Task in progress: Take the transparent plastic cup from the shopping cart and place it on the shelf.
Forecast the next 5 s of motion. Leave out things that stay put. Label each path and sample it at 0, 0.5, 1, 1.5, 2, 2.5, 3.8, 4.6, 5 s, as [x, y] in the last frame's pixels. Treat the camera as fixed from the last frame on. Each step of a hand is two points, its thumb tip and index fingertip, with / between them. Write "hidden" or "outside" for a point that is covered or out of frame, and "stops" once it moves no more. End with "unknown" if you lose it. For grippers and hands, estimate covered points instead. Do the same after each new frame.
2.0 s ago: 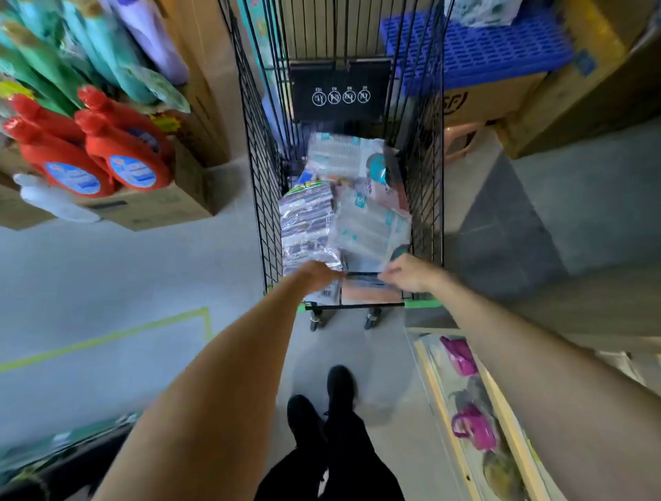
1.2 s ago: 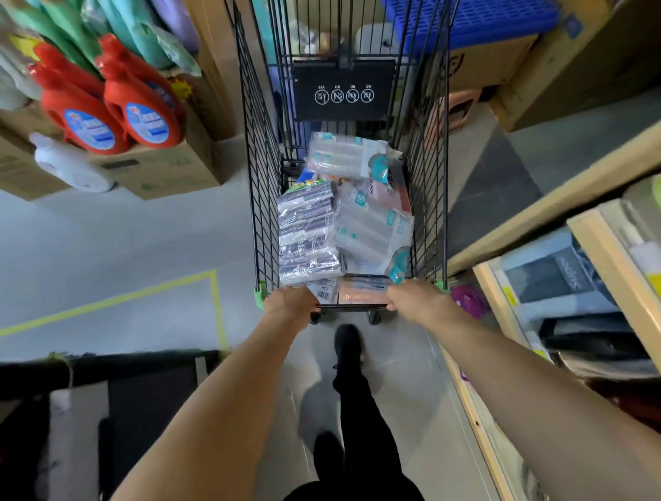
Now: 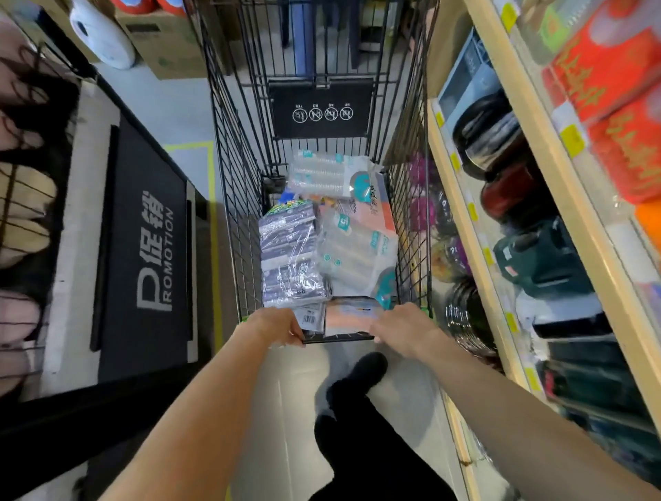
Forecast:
black wire shopping cart: [328, 186] [333, 283] [350, 319] [331, 304] stops
pack of clear plastic cups: [356, 256] [356, 256] [356, 256] [373, 407] [350, 345] [405, 317] [535, 460] outside outside
pack of clear plastic cups: [333, 177] [333, 177] [333, 177] [333, 177] [333, 177] [333, 177] [357, 403] outside outside
left hand: [302, 344]/[303, 339] [301, 477]/[302, 461] [331, 420]/[316, 408] [361, 408]/[323, 388] [318, 380]/[307, 360] [321, 288]/[324, 307] [395, 420]/[423, 365] outside outside
right hand: [388, 331]/[381, 328] [395, 450]/[391, 448] outside [389, 453]/[379, 464] [349, 385]/[362, 375] [385, 351]/[411, 344] outside outside outside

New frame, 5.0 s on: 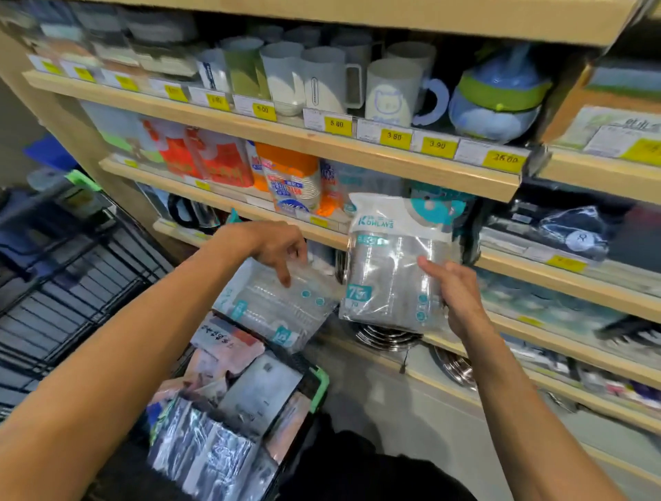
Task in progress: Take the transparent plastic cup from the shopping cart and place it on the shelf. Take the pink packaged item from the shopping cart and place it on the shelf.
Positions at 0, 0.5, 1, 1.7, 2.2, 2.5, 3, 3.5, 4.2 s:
pack of clear plastic cups: [398, 263] [420, 239] [430, 215] [432, 217] [432, 217] [432, 217] [432, 217] [434, 219] [435, 224]
pack of clear plastic cups: [277, 297] [321, 216] [335, 219] [351, 241] [351, 217] [362, 200] [356, 199] [360, 195] [360, 195]
left hand: [293, 289]/[304, 265] [340, 241]/[354, 228] [353, 246]/[369, 240] [375, 258]/[396, 246] [330, 253]/[325, 230] [341, 221]/[333, 199] [342, 219]/[331, 206] [385, 222]/[386, 220] [313, 317]/[320, 314]
right hand: [419, 255]/[433, 273] [437, 241]/[451, 241] [455, 213]/[466, 222] [362, 284]/[372, 274] [361, 250]/[367, 252] [369, 221]/[398, 216] [380, 222]/[392, 222] [439, 253]/[452, 240] [322, 292]/[322, 295]

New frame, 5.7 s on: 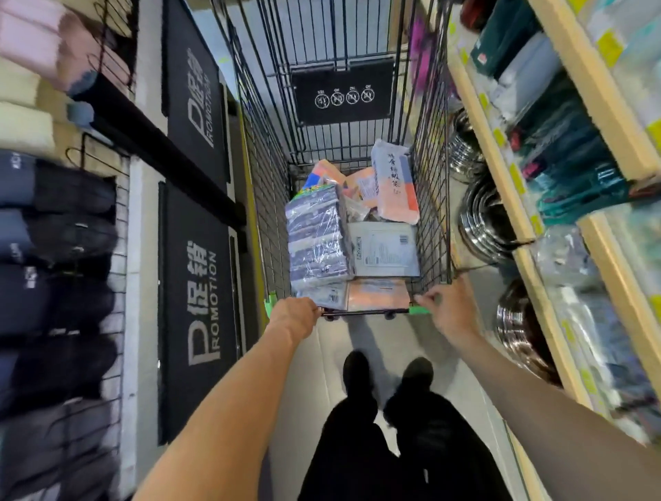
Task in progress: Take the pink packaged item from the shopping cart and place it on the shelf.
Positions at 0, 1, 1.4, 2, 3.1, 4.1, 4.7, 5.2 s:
black wire shopping cart: [346, 170] [359, 242] stops
pink garbage bag pack: [395, 183] [395, 183] [415, 278] [433, 298] outside outside outside outside
left hand: [311, 309]/[309, 311] [412, 334]/[406, 341] [402, 322]/[404, 323] [405, 336]/[409, 333] outside outside outside outside
right hand: [415, 300]/[420, 305] [464, 434]/[475, 394] [471, 378]/[476, 361] [432, 308]/[432, 315] outside outside outside outside

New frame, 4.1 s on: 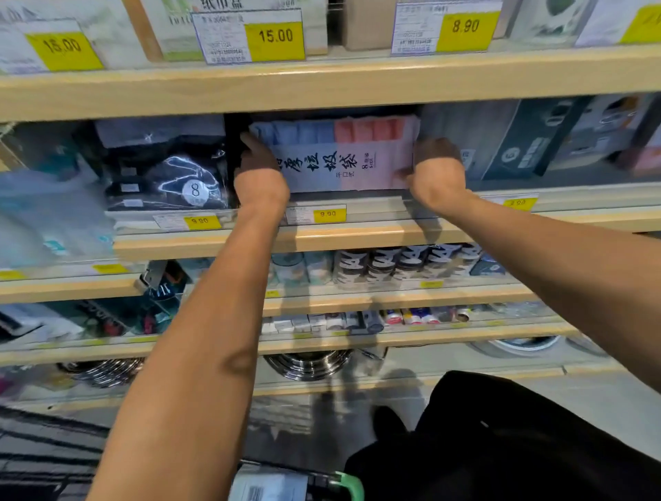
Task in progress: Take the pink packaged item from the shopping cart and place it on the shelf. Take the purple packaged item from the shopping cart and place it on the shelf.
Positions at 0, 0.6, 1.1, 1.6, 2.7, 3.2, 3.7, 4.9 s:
pink garbage bag pack: [336, 155] [329, 142] stops
purple shrink-wrapped pack: outside outside outside outside outside outside [540, 381] [569, 136]
left hand: [263, 169]/[233, 134] [314, 159]/[286, 114] [244, 217]/[248, 190] outside outside outside [391, 424]/[351, 372] [450, 166]/[411, 154]
right hand: [402, 174]/[421, 161] [356, 164]/[357, 159] [261, 218]/[264, 219] outside outside outside [485, 263]/[496, 270] [572, 163]/[600, 143]

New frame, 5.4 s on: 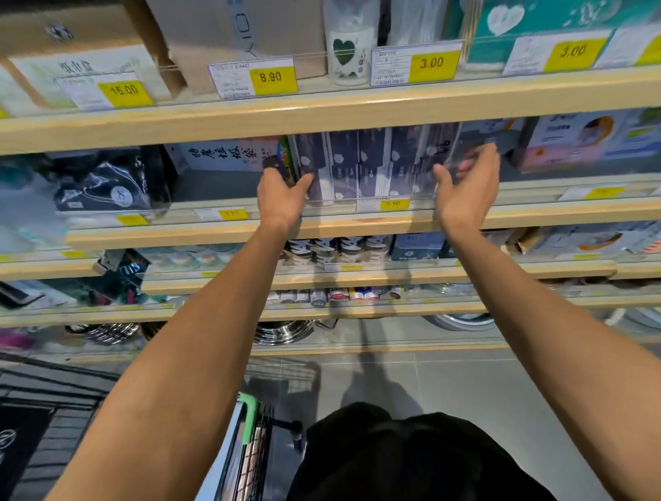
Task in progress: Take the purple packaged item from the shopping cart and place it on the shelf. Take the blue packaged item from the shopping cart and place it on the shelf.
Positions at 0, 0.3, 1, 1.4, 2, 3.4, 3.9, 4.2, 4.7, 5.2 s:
purple shrink-wrapped pack: [370, 163] [387, 159] stops
blue and green flat pack: [222, 455] [222, 455] [222, 455] [214, 450] [172, 441] [237, 219] [222, 175] [224, 167] [223, 169] [202, 173]
left hand: [308, 173]/[290, 181] [242, 248]/[232, 247] outside outside [127, 461]/[130, 463] [174, 265]/[159, 256] [162, 192]/[144, 178] [159, 175]/[134, 172] [178, 185]/[169, 180] [155, 215]/[153, 200]
right hand: [439, 165]/[460, 162] [320, 236]/[320, 242] [174, 487]/[176, 499] [188, 487]/[184, 496] [168, 479]/[163, 436] [292, 232]/[296, 222] [281, 188]/[283, 197] [289, 173]/[289, 186] [280, 182]/[278, 196] [216, 222]/[207, 219]

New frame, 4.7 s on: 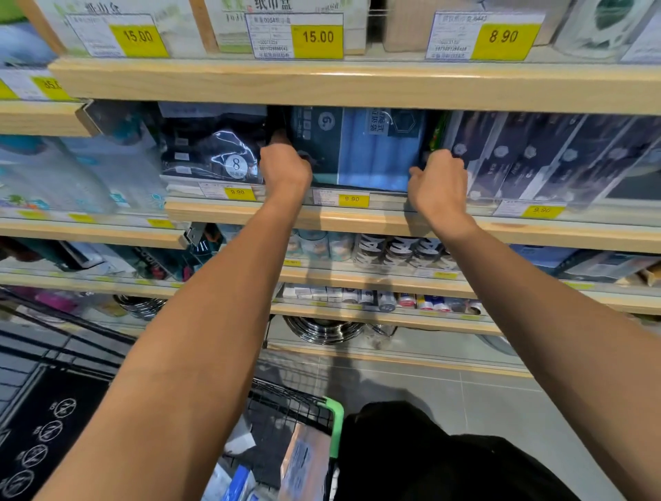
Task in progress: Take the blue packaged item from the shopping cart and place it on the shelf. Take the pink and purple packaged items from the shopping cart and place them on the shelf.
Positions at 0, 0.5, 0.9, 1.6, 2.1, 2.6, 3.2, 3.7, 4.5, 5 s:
black wire shopping cart: [103, 439] [103, 439] [103, 439] [186, 490] outside outside outside stops
pink and purple pouch: [305, 462] [305, 462] [305, 462] [305, 462] [305, 462] [305, 462] [305, 462] outside [557, 466] [541, 459]
pink and purple pouch: [194, 417] [194, 417] [194, 417] [194, 417] [194, 417] [194, 417] [194, 417] [194, 417] [194, 417] outside
left hand: [297, 161]/[286, 154] [281, 190]/[279, 173] [92, 482]/[87, 478] outside outside outside outside outside outside outside
right hand: [422, 170]/[424, 184] [357, 205]/[346, 201] [229, 383]/[247, 364] [314, 403]/[312, 388] [452, 466]/[446, 442] outside/[616, 486] outside outside outside outside

